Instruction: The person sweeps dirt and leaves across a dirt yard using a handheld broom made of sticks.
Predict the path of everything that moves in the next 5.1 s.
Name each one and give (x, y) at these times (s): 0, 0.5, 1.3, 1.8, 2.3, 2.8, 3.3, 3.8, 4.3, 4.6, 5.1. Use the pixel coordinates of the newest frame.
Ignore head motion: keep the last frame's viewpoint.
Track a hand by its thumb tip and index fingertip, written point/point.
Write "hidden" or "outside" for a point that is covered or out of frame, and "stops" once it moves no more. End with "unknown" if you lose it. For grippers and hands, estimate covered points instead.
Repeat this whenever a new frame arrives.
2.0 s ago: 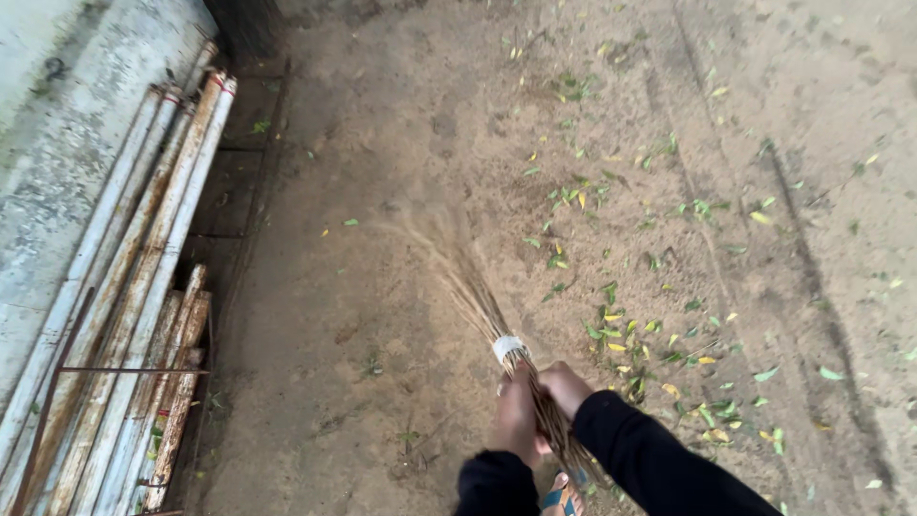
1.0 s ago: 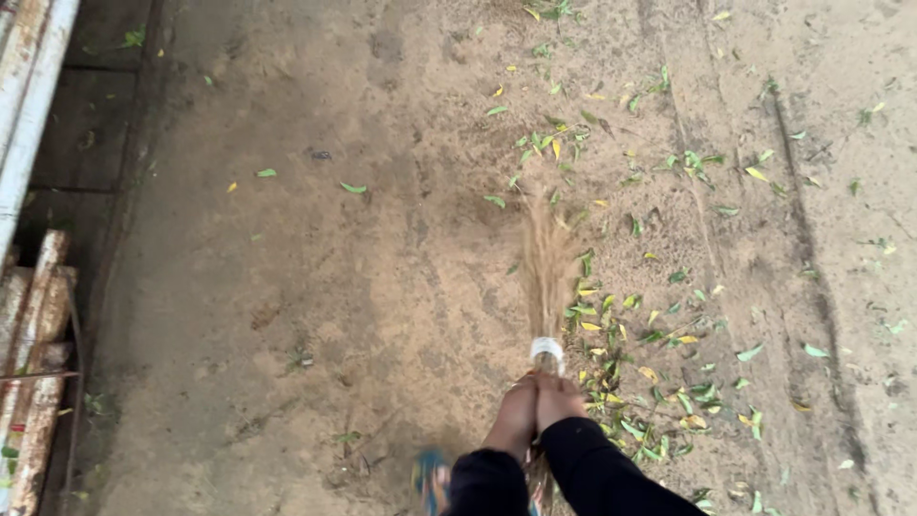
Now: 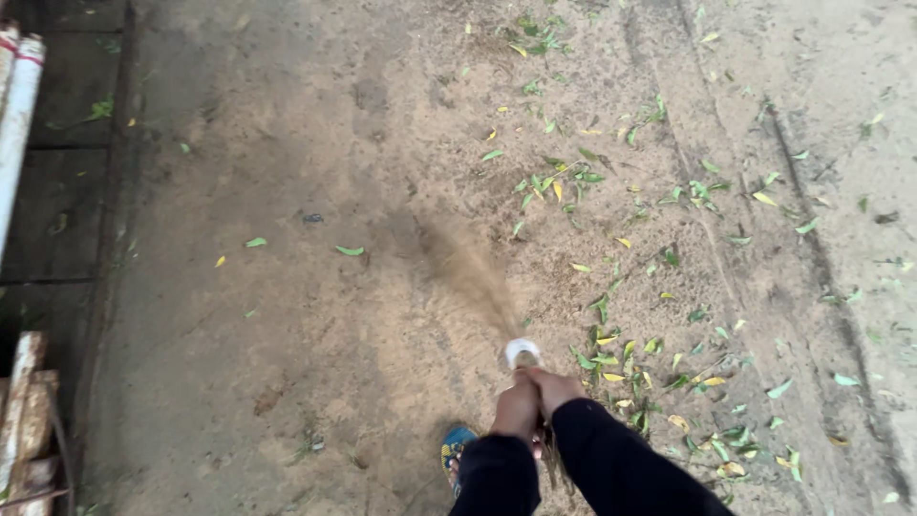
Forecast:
stick broom with white binding: (516, 341) (438, 334) (448, 293) (531, 240) (656, 208) (580, 174) (517, 167) (556, 103) (594, 61) (502, 68) (569, 22)
left hand: (520, 369)/(546, 397) (456, 382)/(491, 376) (471, 313)/(486, 310) (524, 269)/(537, 268) (632, 224)/(640, 260) (588, 181)/(606, 204) (555, 155)/(563, 184) (562, 103)/(564, 118) (576, 79)/(595, 103) (537, 58)/(543, 73) (564, 22)/(573, 48)
right hand: (531, 371)/(532, 385) (466, 373)/(464, 380) (484, 319)/(487, 334) (535, 285)/(535, 304) (645, 252)/(637, 276) (585, 223)/(590, 235) (549, 207)/(548, 217) (563, 152)/(564, 160) (583, 103)/(586, 125) (533, 104)/(530, 119) (566, 73)/(567, 87)

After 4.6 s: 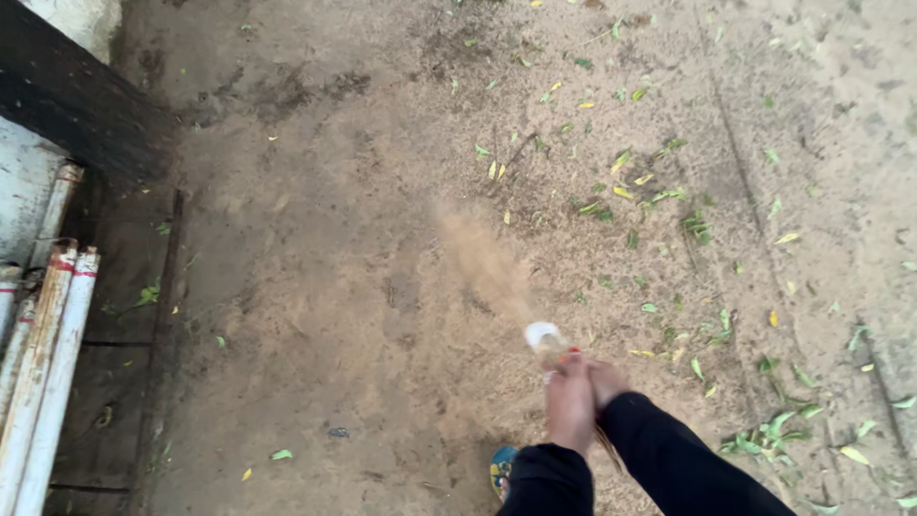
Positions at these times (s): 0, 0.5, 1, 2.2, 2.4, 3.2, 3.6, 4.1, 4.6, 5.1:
stick broom with white binding: (536, 327) (614, 276) (612, 242) (528, 184) (590, 143) (551, 91) (459, 108) (530, 63) (517, 76) (471, 75)
left hand: (575, 355)/(582, 355) (608, 312)/(618, 326) (611, 253)/(633, 278) (541, 189)/(559, 208) (571, 162)/(591, 183) (536, 130)/(549, 141) (470, 103)/(475, 108) (518, 89)/(534, 93) (515, 80)/(530, 104) (482, 78)/(512, 84)
right hand: (570, 363)/(568, 371) (610, 322)/(610, 327) (612, 272)/(614, 296) (557, 203)/(563, 225) (597, 170)/(595, 195) (553, 117)/(551, 137) (485, 132)/(478, 146) (526, 94)/(530, 106) (529, 103)/(533, 106) (486, 102)/(487, 115)

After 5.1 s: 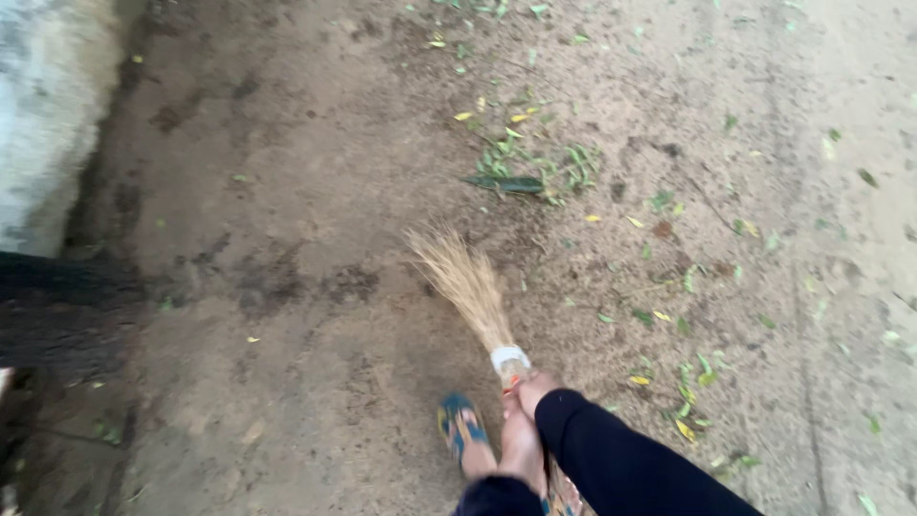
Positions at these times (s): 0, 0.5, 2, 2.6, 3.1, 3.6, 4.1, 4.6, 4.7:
stick broom with white binding: (503, 348) (542, 287) (461, 200) (503, 124) (566, 126) (447, 149) (468, 60) outside outside
left hand: (517, 392)/(555, 401) (528, 352)/(559, 370) (474, 219)/(480, 217) (496, 143)/(514, 149) (543, 128)/(564, 142) (462, 118)/(485, 133) (457, 50)/(476, 67) outside outside
right hand: (518, 378)/(516, 387) (541, 335)/(539, 330) (485, 236)/(483, 243) (517, 172)/(508, 183) (562, 164)/(566, 190) (487, 186)/(495, 192) (495, 102)/(493, 119) (531, 36)/(520, 65) (509, 30)/(501, 54)

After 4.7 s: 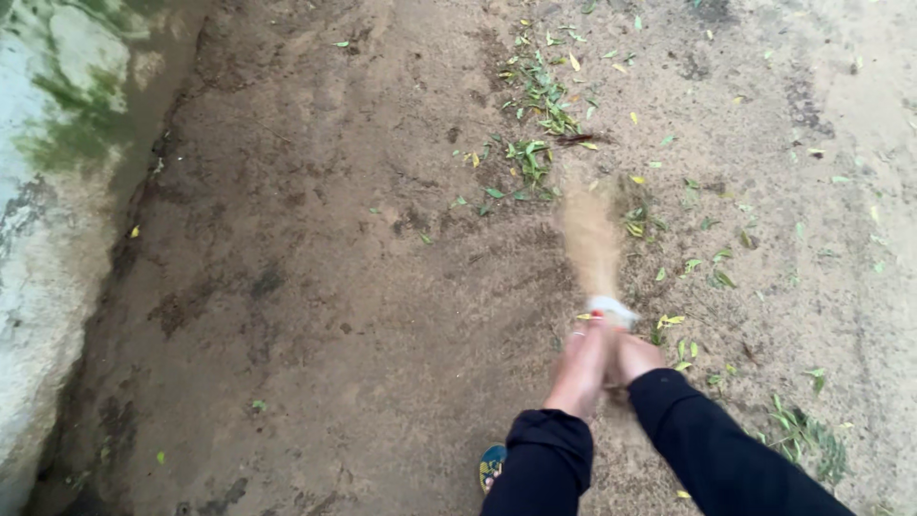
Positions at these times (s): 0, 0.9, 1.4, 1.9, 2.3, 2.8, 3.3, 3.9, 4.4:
stick broom with white binding: (603, 298) (565, 242) (627, 222) (518, 195) (635, 143) (501, 178) (562, 86) (616, 73) (596, 63)
left hand: (591, 322)/(608, 331) (559, 266)/(579, 278) (607, 224)/(631, 253) (534, 197)/(553, 211) (599, 152)/(617, 179) (521, 163)/(546, 183) (556, 108)/(574, 131) (596, 74)/(615, 99) (596, 44)/(610, 69)
right hand: (607, 328)/(593, 346) (569, 279)/(559, 290) (631, 257)/(620, 279) (541, 220)/(535, 232) (639, 178)/(623, 190) (539, 191)/(540, 214) (583, 131)/(569, 144) (628, 125)/(614, 144) (606, 109)/(600, 132)

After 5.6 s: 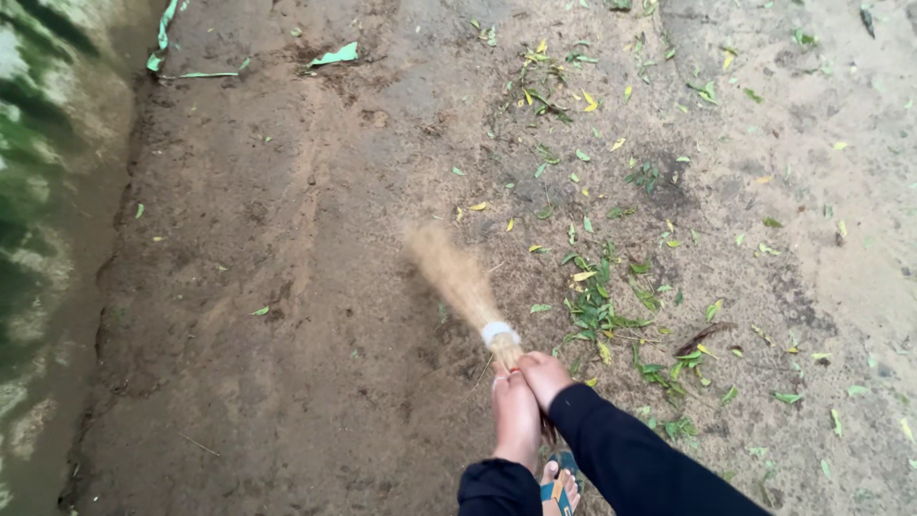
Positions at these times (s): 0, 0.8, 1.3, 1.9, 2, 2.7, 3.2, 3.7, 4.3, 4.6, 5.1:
stick broom with white binding: (493, 325) (498, 289) (517, 220) (546, 173) (503, 178) (523, 127) (585, 103) (544, 80) (514, 42) (577, 29) (513, 18)
left hand: (519, 369)/(530, 358) (522, 301)/(539, 310) (520, 224)/(532, 257) (526, 186)/(542, 204) (514, 187)/(526, 199) (526, 133)/(542, 149) (567, 100)/(578, 129) (552, 77)/(565, 96) (530, 37)/(540, 51) (561, 17)/(568, 44) (525, 2)/(536, 24)
right hand: (529, 360)/(522, 363) (531, 306)/(528, 320) (547, 259)/(537, 268) (563, 219)/(552, 230) (532, 222)/(522, 228) (547, 174)/(537, 181) (588, 145)/(581, 157) (567, 115)/(561, 132) (538, 76)/(529, 86) (583, 75)/(580, 88) (533, 54)/(524, 65)

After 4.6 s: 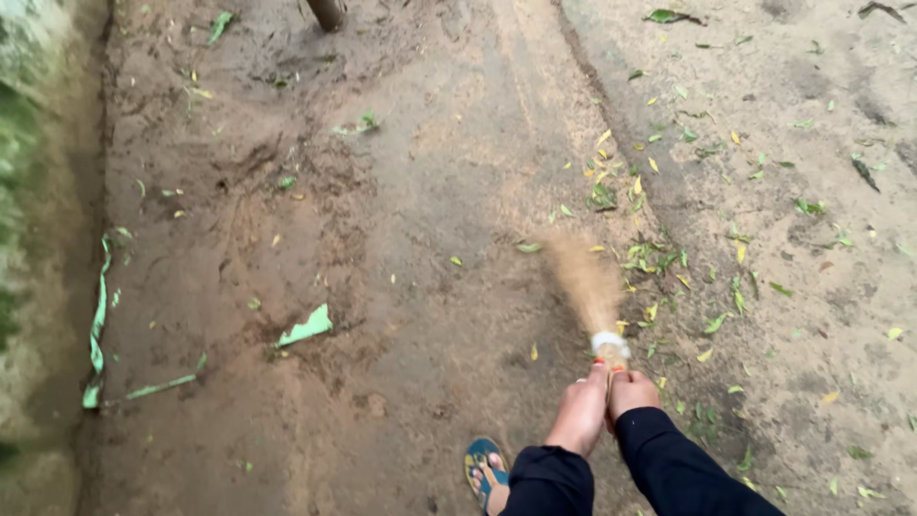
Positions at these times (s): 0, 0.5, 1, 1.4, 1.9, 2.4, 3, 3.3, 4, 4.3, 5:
stick broom with white binding: (605, 333) (522, 320) (568, 272) (601, 255) (601, 225) (637, 245) (652, 271) (591, 254) (618, 216) (691, 217) (706, 176)
left hand: (596, 362)/(611, 385) (542, 333)/(559, 348) (581, 298)/(596, 303) (603, 274)/(616, 299) (631, 244)/(635, 257) (639, 258)/(642, 283) (637, 287)/(645, 309) (617, 263)/(628, 289) (651, 206)/(649, 238) (681, 228)/(674, 260) (657, 150)/(652, 181)
right hand: (620, 371)/(617, 376) (555, 353)/(545, 360) (590, 318)/(576, 318) (628, 285)/(613, 300) (618, 265)/(605, 272) (653, 300)/(633, 305) (648, 323)/(632, 323) (608, 297)/(595, 300) (618, 274)/(614, 272) (686, 261)/(675, 270) (692, 201)/(672, 207)

